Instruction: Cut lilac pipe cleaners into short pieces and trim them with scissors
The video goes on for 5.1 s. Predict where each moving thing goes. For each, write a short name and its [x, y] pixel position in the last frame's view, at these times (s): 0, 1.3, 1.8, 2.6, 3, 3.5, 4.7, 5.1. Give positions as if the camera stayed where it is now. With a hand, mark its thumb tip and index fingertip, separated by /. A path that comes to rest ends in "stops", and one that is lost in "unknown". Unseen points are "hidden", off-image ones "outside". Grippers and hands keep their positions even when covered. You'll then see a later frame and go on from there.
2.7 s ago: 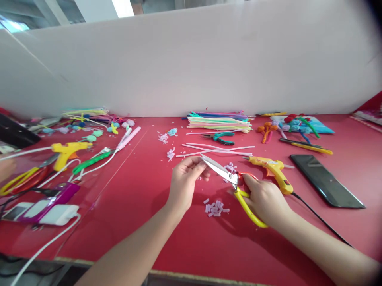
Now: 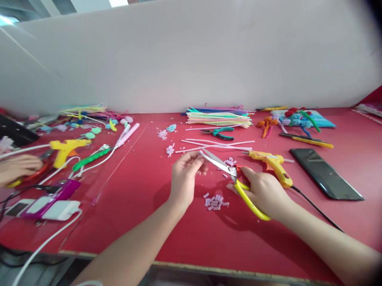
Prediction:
yellow and red handled scissors: [234, 176] [234, 176] [247, 168] [235, 175] [235, 176] [235, 177] [239, 174] [237, 176]
short lilac pipe cleaner piece: [201, 153] [201, 152] [232, 181] [204, 153] [203, 152] [203, 152] [232, 184] [211, 158]
left hand: [204, 159]/[204, 157] [202, 158]/[204, 156] [232, 181]/[233, 190] [208, 161]/[209, 160] [206, 159]/[207, 159] [206, 159]/[207, 158] [234, 188]/[233, 191] [212, 161]/[212, 161]

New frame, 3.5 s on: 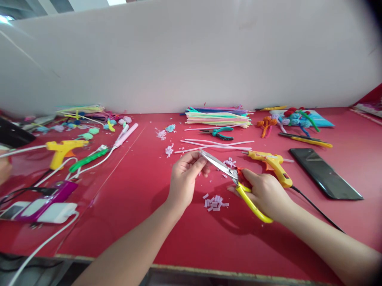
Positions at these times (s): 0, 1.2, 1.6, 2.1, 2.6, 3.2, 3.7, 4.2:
short lilac pipe cleaner piece: [202, 153] [232, 184] [210, 158] [202, 153] [202, 153] [203, 154] hidden hidden
left hand: [205, 160]/[206, 159] [234, 189]/[233, 192] [211, 162]/[211, 162] [204, 158]/[206, 160] [204, 158]/[206, 158] [204, 159]/[204, 157] [213, 166]/[214, 172] [208, 180]/[211, 179]

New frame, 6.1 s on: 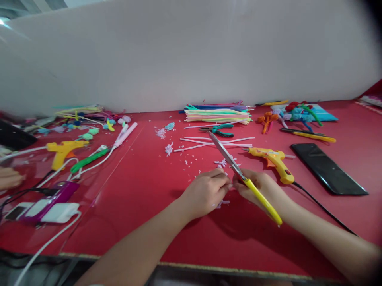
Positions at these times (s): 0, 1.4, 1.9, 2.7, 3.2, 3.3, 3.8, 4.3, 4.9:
yellow and red handled scissors: [243, 177] [240, 174] [235, 175] [236, 176] [248, 163] [249, 163] [247, 168] [237, 174] [235, 176]
short lilac pipe cleaner piece: [230, 186] [204, 156] [199, 152] [200, 152] [224, 170] [230, 178] [233, 182] [210, 158] [200, 153]
left hand: [230, 186]/[231, 191] [207, 160]/[205, 161] [201, 157]/[201, 155] [201, 158]/[202, 155] [223, 172]/[225, 175] [229, 179]/[231, 183] [234, 186]/[234, 187] [212, 163]/[211, 162] [203, 157]/[203, 155]
right hand: [239, 188]/[240, 189] [234, 185]/[245, 184] [235, 184]/[243, 181] [237, 184]/[247, 183] [235, 174]/[238, 179] [235, 176]/[238, 181] [238, 184]/[241, 185] [233, 185]/[244, 183] [235, 183]/[246, 182]

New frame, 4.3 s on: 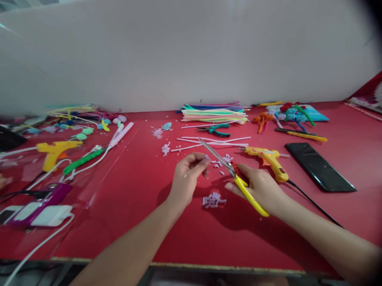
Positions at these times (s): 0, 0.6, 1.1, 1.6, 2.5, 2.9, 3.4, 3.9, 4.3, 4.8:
yellow and red handled scissors: [233, 173] [232, 175] [231, 173] [230, 173] [242, 167] [239, 172] [237, 168] [230, 174] stops
short lilac pipe cleaner piece: [207, 157] [197, 152] [197, 152] [196, 151] [221, 169] [229, 183] [226, 179] [198, 152] stops
left hand: [209, 162]/[208, 161] [199, 157]/[200, 155] [200, 157]/[200, 154] [199, 157]/[200, 155] [221, 173]/[223, 177] [229, 185]/[230, 190] [226, 182]/[226, 186] [199, 157]/[200, 155] stops
right hand: [230, 184]/[240, 182] [231, 182]/[242, 181] [232, 182]/[243, 181] [231, 182]/[244, 182] [231, 175]/[236, 180] [231, 183]/[235, 185] [229, 179]/[238, 184] [228, 184]/[240, 181] stops

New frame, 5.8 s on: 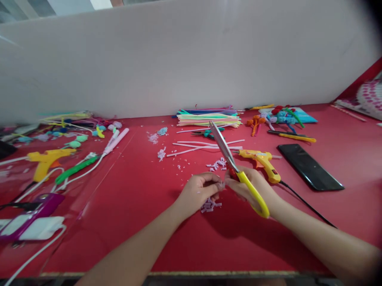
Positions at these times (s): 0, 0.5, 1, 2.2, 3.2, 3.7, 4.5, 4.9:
yellow and red handled scissors: [236, 169] [230, 172] [224, 177] [224, 177] [229, 174] [225, 179] [226, 178] [226, 176]
short lilac pipe cleaner piece: [223, 184] [211, 171] [190, 158] [190, 159] hidden hidden hidden hidden
short lilac pipe cleaner piece: hidden hidden hidden hidden hidden [213, 191] [223, 189] [200, 160]
left hand: [223, 186]/[224, 188] [212, 174]/[212, 174] [192, 162]/[192, 162] [191, 162]/[193, 160] [203, 198]/[207, 200] [212, 190]/[212, 191] [221, 194]/[224, 195] [201, 165]/[201, 165]
right hand: [227, 181]/[231, 186] [225, 185]/[233, 184] [224, 185]/[235, 184] [225, 185]/[237, 185] [227, 180]/[239, 183] [227, 189]/[234, 191] [226, 192]/[228, 192] [226, 187]/[237, 186]

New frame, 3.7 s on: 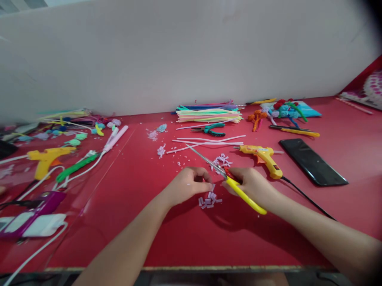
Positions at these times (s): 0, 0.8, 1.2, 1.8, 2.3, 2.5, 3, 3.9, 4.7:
yellow and red handled scissors: [225, 175] [226, 174] [226, 172] [225, 172] [225, 173] [225, 173] [225, 173] [232, 170] [224, 172]
short lilac pipe cleaner piece: [213, 187] [223, 185] [200, 156] [191, 153] [191, 152] [190, 152] [190, 152] [224, 182] [189, 153]
left hand: [212, 186]/[212, 187] [221, 190]/[224, 191] [201, 162]/[201, 161] [193, 158]/[193, 156] [192, 159]/[193, 156] [192, 158]/[193, 157] [192, 158]/[193, 155] [224, 185]/[225, 187] [194, 159]/[194, 158]
right hand: [227, 185]/[235, 187] [226, 188]/[228, 188] [227, 183]/[237, 182] [225, 182]/[237, 179] [225, 181]/[237, 179] [225, 181]/[237, 180] [226, 181]/[238, 181] [228, 184]/[233, 186] [224, 183]/[236, 179]

